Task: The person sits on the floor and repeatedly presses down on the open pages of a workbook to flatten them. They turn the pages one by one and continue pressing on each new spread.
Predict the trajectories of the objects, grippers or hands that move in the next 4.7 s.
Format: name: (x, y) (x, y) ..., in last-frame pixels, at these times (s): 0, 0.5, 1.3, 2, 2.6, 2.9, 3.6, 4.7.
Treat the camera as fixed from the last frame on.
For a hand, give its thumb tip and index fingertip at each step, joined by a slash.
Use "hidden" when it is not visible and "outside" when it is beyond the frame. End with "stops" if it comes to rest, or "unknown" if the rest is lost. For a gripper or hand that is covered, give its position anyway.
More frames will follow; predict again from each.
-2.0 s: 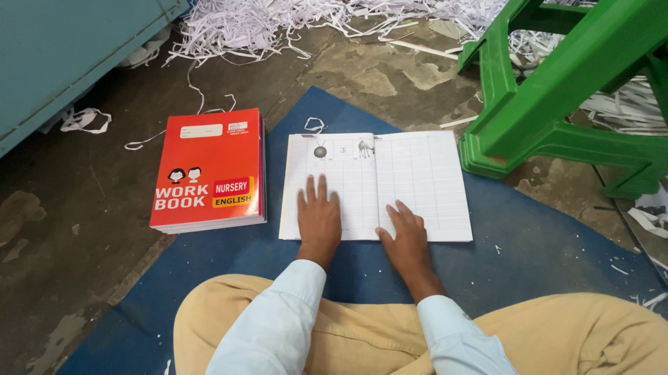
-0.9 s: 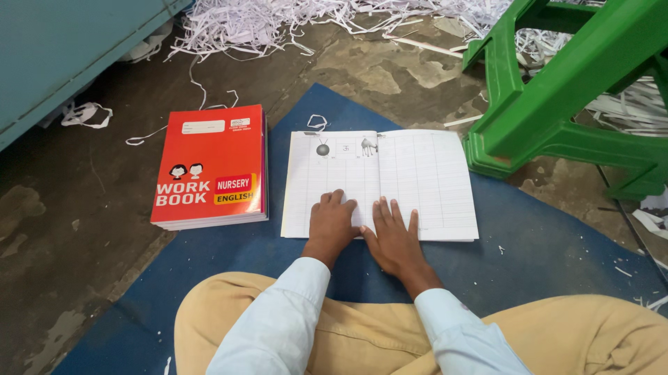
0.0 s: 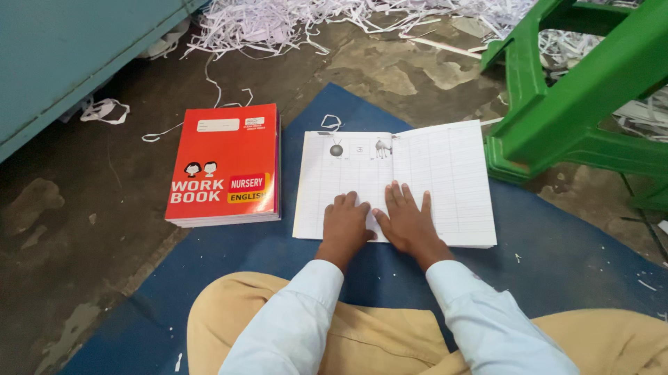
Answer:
right hand: (377, 212)/(391, 186) (377, 198)/(391, 173) (377, 179)/(391, 156) (378, 169)/(391, 145) (378, 169)/(390, 141) (378, 170)/(390, 141) (377, 181)/(391, 154) (380, 215)/(394, 184)

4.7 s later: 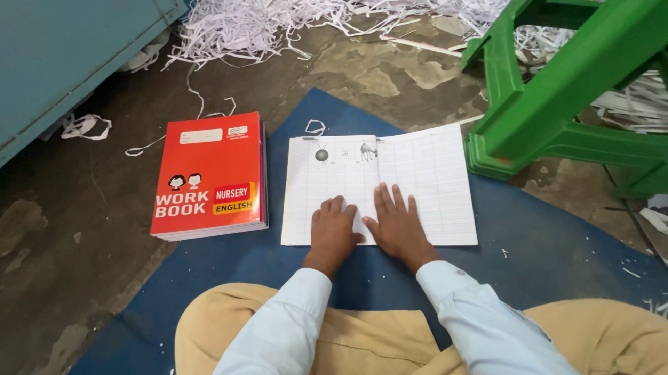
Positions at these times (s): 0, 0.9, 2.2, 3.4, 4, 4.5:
right hand: (366, 220)/(379, 189) (378, 234)/(386, 208) (397, 230)/(465, 213) (440, 221)/(478, 216) (450, 208)/(462, 203) (436, 206)/(431, 212)

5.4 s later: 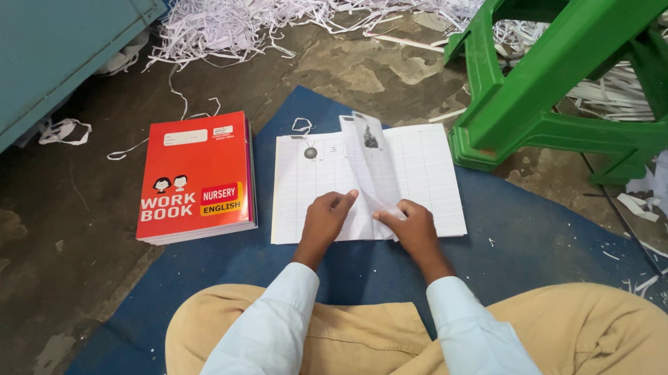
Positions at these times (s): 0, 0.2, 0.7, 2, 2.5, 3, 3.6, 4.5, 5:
left hand: (355, 193)/(348, 208) (361, 196)/(353, 215) (339, 203)/(339, 213) (327, 215)/(309, 215) (325, 212)/(305, 188) (353, 224)/(342, 193) (359, 232)/(336, 195) stops
right hand: (376, 216)/(397, 226) (370, 220)/(387, 224) (382, 202)/(394, 219) (418, 218)/(421, 194) (371, 221)/(371, 203) (373, 219)/(371, 203) (370, 219)/(373, 199) (356, 215)/(360, 189) (354, 203)/(359, 177)

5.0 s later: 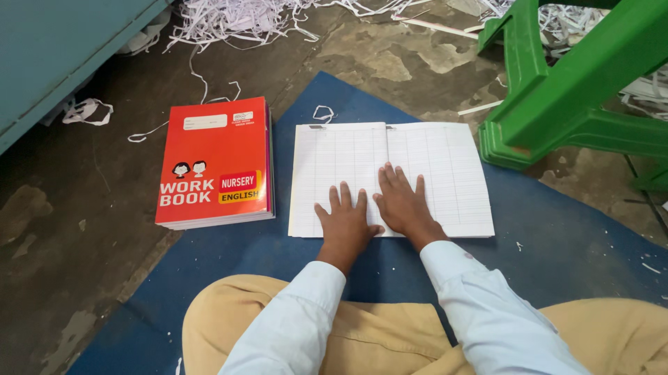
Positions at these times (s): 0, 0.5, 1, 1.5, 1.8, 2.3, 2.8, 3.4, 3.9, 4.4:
right hand: (377, 197)/(383, 170) (375, 186)/(383, 159) (372, 177)/(383, 148) (371, 176)/(383, 145) (371, 177)/(381, 140) (372, 179)/(381, 134) (370, 176)/(383, 133) (368, 182)/(387, 148) (367, 189)/(387, 158) (369, 201)/(389, 168)

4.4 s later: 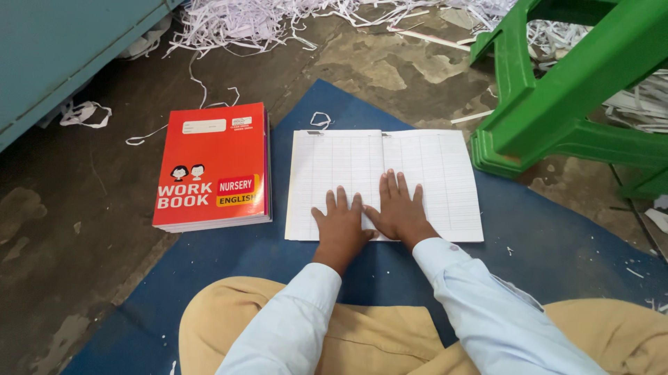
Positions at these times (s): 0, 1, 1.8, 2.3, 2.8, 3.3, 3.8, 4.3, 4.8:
left hand: (375, 236)/(357, 194) (371, 244)/(358, 195) (372, 242)/(357, 194) (374, 240)/(357, 193) (371, 257)/(354, 231) (368, 245)/(351, 224) (365, 224)/(351, 206) stops
right hand: (365, 207)/(385, 175) (366, 222)/(389, 188) (376, 232)/(390, 202) (380, 234)/(388, 207) (381, 236)/(390, 207) (416, 232)/(427, 213) (445, 224)/(486, 209) (447, 225)/(487, 207) (467, 212)/(473, 215)

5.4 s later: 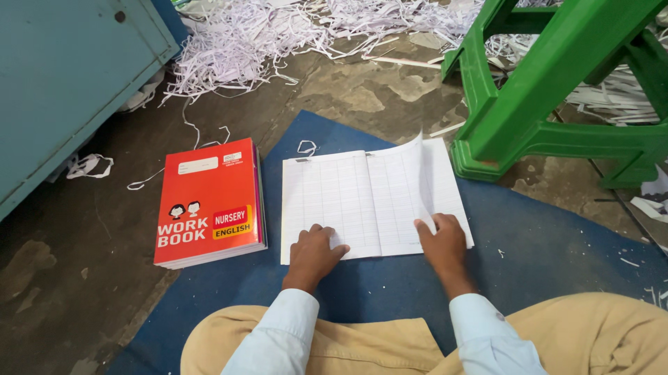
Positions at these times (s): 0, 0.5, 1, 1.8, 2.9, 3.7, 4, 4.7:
left hand: (346, 249)/(332, 237) (346, 246)/(333, 234) (357, 222)/(347, 245) (332, 232)/(325, 240) (314, 237)/(314, 237) (337, 246)/(321, 233) (336, 242)/(339, 219) (350, 254)/(336, 221)
right hand: (418, 223)/(430, 224) (388, 231)/(399, 222) (368, 246)/(375, 238) (371, 235)/(376, 226) (378, 243)/(378, 225) (377, 247)/(377, 227) (376, 247)/(375, 225) (368, 247)/(373, 221)

